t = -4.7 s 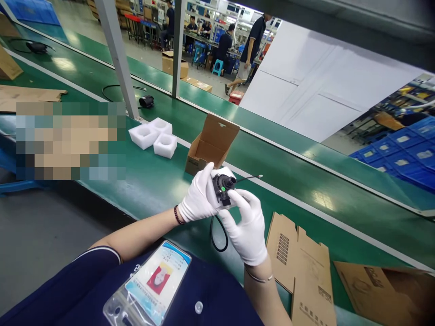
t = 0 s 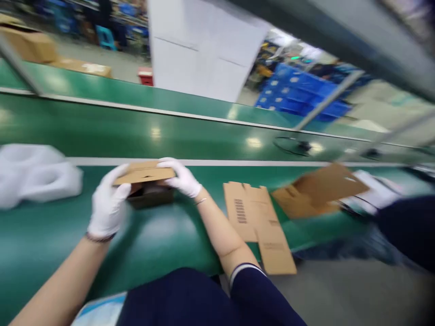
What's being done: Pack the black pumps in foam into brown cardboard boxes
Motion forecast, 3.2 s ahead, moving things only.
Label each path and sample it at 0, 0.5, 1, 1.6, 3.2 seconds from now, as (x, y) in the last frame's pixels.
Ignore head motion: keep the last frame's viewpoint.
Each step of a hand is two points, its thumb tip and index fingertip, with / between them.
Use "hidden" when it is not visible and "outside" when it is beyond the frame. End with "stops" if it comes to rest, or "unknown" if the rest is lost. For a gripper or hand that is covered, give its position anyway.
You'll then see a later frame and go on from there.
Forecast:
small brown cardboard box with lid: (148, 185) (154, 183) (150, 180) (138, 184) (166, 131)
left hand: (132, 189)/(126, 168) (147, 191)/(139, 182) (146, 202)/(139, 191) (140, 204)/(130, 193) (150, 195)/(144, 180)
right hand: (161, 183)/(158, 169) (160, 190)/(155, 177) unknown

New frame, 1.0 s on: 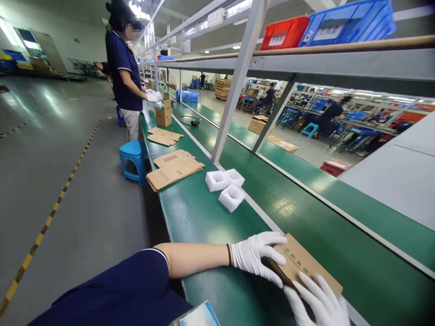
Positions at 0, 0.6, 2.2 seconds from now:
small brown cardboard box with lid: (304, 272) (296, 266) (370, 250)
left hand: (279, 281)/(282, 264) (287, 286)/(280, 260) (285, 280)/(284, 255)

